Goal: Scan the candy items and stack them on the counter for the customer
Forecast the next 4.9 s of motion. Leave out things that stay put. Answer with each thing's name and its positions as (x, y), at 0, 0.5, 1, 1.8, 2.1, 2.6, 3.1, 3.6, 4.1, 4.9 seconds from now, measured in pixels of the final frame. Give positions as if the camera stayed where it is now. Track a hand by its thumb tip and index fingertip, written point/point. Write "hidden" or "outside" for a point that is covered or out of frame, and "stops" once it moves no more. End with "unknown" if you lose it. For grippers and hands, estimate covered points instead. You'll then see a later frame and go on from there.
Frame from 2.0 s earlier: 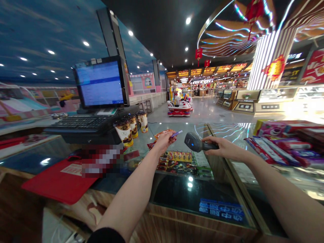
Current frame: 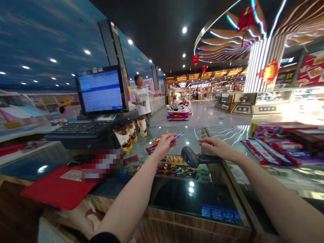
small blue-purple candy pack: (178, 136) (183, 135) (186, 136) (200, 129) (233, 127) (282, 137) (288, 141) (286, 144) (286, 145) (277, 143)
left hand: (174, 137)/(176, 136) (181, 137)/(179, 134) (183, 137)/(179, 134) (193, 129)/(193, 128) (225, 130)/(227, 127) (279, 146)/(285, 139) (282, 150)/(292, 146) (283, 150)/(287, 147) (282, 149)/(286, 146) (260, 145)/(262, 137)
right hand: (201, 145)/(197, 143) (197, 143)/(192, 134) (194, 142)/(190, 134) (210, 135)/(206, 128) (248, 133)/(241, 126) (303, 140)/(292, 133) (306, 143)/(296, 137) (300, 147)/(291, 138) (301, 148)/(292, 139) (296, 149)/(287, 139)

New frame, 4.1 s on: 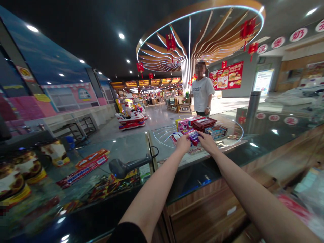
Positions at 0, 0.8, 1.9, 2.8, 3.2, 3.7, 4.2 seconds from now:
long red candy stick: (83, 172) (83, 172) (83, 172) (83, 172) (89, 174) (105, 158) (114, 157)
left hand: (190, 141)/(192, 138) (177, 142)/(179, 135) (118, 154)/(123, 149) (92, 169)/(93, 166) (91, 174)/(93, 173) (105, 160)/(109, 158) (116, 160)/(121, 155)
right hand: (198, 137)/(195, 131) (195, 138)/(193, 132) (149, 146)/(146, 142) (137, 160)/(135, 160) (139, 159)/(136, 158) (136, 154)/(133, 147) (127, 156)/(128, 151)

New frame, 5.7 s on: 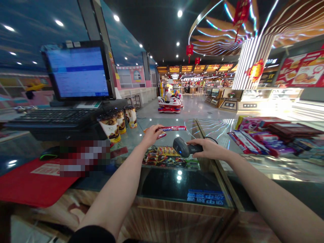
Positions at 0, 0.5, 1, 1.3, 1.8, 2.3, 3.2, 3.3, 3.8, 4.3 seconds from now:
black handheld barcode scanner: (187, 148) (193, 138) (193, 139) (191, 143) (190, 146) (193, 144) stops
long red candy stick: (172, 128) (170, 128) (170, 128) (169, 128) (171, 127) (175, 128) (186, 121) (192, 119) (225, 119) (247, 129)
left hand: (162, 131)/(165, 128) (161, 130)/(163, 127) (160, 130)/(163, 127) (160, 130)/(162, 127) (161, 130)/(164, 127) (164, 129)/(167, 126) (175, 121)/(176, 117) (178, 119)/(177, 114) (207, 114)/(206, 109) (233, 124)/(231, 116)
right hand: (193, 156)/(187, 145) (198, 147)/(193, 137) (198, 147)/(194, 138) (197, 151)/(192, 141) (196, 151)/(191, 141) (196, 134)/(192, 125) (202, 128)/(196, 121) (205, 128)/(200, 121) (240, 133)/(232, 125) (263, 143)/(252, 136)

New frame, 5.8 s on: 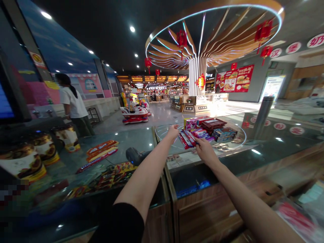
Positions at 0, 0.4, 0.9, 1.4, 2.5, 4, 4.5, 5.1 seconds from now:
orange candy bar: (102, 146) (102, 146) (102, 146) (102, 146) (108, 149) (134, 141) (135, 138) (137, 143)
left hand: (181, 133)/(180, 125) (166, 131)/(167, 125) (145, 135)/(145, 129) (122, 143)/(124, 136) (100, 154)/(103, 149) (123, 140)/(127, 143) (116, 137)/(121, 140) (123, 142)/(123, 143)
right hand: (197, 145)/(193, 138) (196, 144)/(192, 139) (185, 143)/(180, 139) (167, 143)/(162, 140) (149, 149)/(146, 149) (140, 140)/(140, 134) (141, 140)/(141, 136) (148, 142)/(144, 138)

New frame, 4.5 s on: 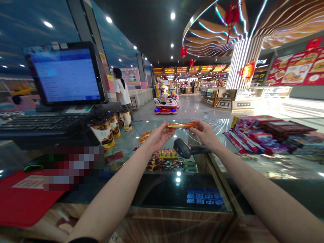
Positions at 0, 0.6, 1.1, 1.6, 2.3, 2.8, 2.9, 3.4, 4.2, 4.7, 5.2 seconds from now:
orange candy bar: (181, 126) (183, 131) (184, 133) (171, 127) (165, 127) (165, 128) (165, 128) (165, 127) (164, 128) (166, 126) (174, 127)
left hand: (166, 122)/(171, 125) (173, 128)/(172, 128) (178, 135)/(179, 131) (168, 130)/(169, 126) (164, 130)/(163, 127) (165, 130)/(163, 127) (165, 131)/(163, 127) (165, 131)/(163, 127) (164, 130)/(162, 126) (166, 129)/(165, 125) (170, 130)/(171, 125)
right hand: (190, 129)/(189, 124) (195, 132)/(191, 127) (196, 131)/(189, 127) (190, 141)/(186, 132) (192, 156)/(187, 145) (188, 155)/(185, 146) (188, 155)/(184, 146) (188, 156)/(184, 146) (190, 159)/(185, 148) (195, 134)/(191, 129) (197, 132)/(192, 123)

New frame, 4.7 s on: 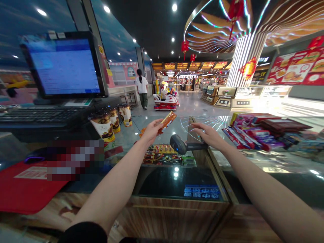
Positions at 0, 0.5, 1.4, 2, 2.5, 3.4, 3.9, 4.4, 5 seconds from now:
orange candy bar: (167, 122) (174, 122) (182, 122) (179, 119) (186, 119) (231, 117) (260, 125) (271, 128) (253, 128)
left hand: (166, 124)/(165, 120) (170, 125)/(171, 120) (174, 122)/(166, 118) (168, 118)/(163, 116) (178, 120)/(173, 117) (228, 121)/(225, 113) (255, 135)/(254, 124) (262, 136)/(260, 125) (244, 133)/(249, 128)
right hand: (195, 130)/(190, 125) (196, 127)/(192, 118) (194, 128)/(191, 117) (190, 125)/(188, 116) (197, 123)/(194, 116) (242, 120)/(238, 112) (271, 130)/(267, 121) unknown

